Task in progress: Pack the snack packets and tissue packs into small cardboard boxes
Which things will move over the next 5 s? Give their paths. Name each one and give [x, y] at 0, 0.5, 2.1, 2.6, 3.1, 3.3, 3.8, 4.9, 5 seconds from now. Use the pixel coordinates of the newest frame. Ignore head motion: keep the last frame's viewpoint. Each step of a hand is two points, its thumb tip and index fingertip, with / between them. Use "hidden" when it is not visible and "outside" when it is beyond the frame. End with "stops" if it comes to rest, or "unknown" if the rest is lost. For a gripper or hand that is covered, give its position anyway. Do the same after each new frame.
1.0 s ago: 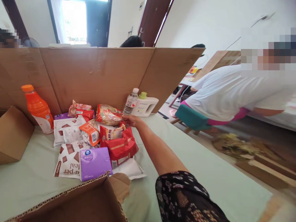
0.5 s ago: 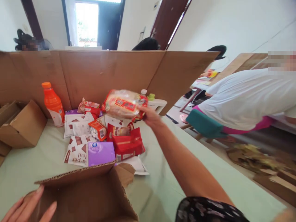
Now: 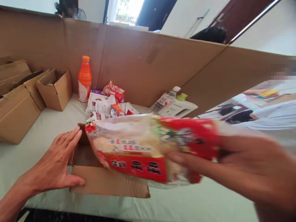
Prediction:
clear and red rice cracker bag: [133, 113] [104, 144] [97, 147] [101, 149] [101, 149] [101, 149] hidden hidden hidden
small taped cardboard box: [104, 173] [96, 155] [116, 163] [101, 153] [107, 153] [106, 153] [105, 142] [146, 170] [197, 186]
left hand: [86, 181]/[83, 131] [79, 170]/[71, 131] [87, 166]/[83, 148] [59, 152]/[58, 134] [69, 156]/[78, 143] [71, 157]/[79, 150] [74, 150]/[76, 134] unknown

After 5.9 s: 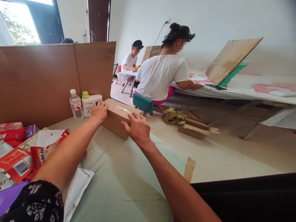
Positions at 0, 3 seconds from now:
small taped cardboard box: [118, 117] outside
purple tissue pack: [12, 196] outside
right hand: [124, 121]/[127, 116] outside

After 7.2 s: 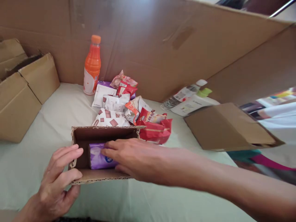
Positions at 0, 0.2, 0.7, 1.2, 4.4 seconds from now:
small plain cardboard box: [104, 154] [109, 155] [106, 154] [109, 151] [112, 150]
purple tissue pack: [103, 156] [106, 157] [108, 159] [104, 149] [92, 148]
purple tissue pack: [132, 96] hidden hidden hidden [182, 67]
left hand: [71, 173]/[81, 177] [72, 172]/[80, 177] [73, 169]/[81, 175] [74, 168]/[81, 173] [73, 167]/[82, 169]
right hand: [119, 165]/[106, 157] [122, 163]/[100, 140] [100, 149]/[102, 147] [117, 160]/[99, 135] [179, 65]/[195, 58]

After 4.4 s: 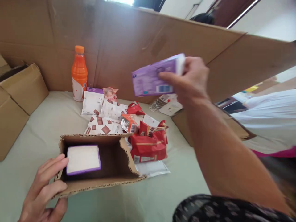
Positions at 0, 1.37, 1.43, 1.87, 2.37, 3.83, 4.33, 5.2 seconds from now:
small plain cardboard box: [97, 163] [94, 167] [92, 168] [91, 165] [90, 164] [95, 161] [100, 172] [293, 188]
purple tissue pack: [158, 76] [109, 158] [106, 160] [106, 160] [108, 164] hidden hidden hidden
left hand: [59, 186]/[68, 188] [60, 186]/[66, 193] [60, 186]/[66, 193] [57, 188]/[62, 195] unknown
right hand: [155, 74]/[168, 67] [119, 162]/[107, 151] [115, 161]/[104, 151] [111, 172]/[101, 150] [143, 160]/[135, 151] [120, 188]/[115, 157] [111, 213]/[104, 182] outside

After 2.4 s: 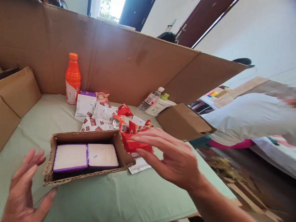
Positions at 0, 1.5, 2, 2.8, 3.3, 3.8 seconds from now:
small plain cardboard box: [87, 157] [91, 158] [95, 167] [245, 170] [236, 156] [247, 164]
large red snack bag: [135, 142] [135, 142] [135, 142] [135, 142] [135, 142] [143, 141]
right hand: [132, 150]/[125, 143] [114, 182]/[109, 153] [106, 205]/[99, 177] [259, 188]/[275, 182] [255, 174]/[284, 170] [164, 136]/[158, 129]

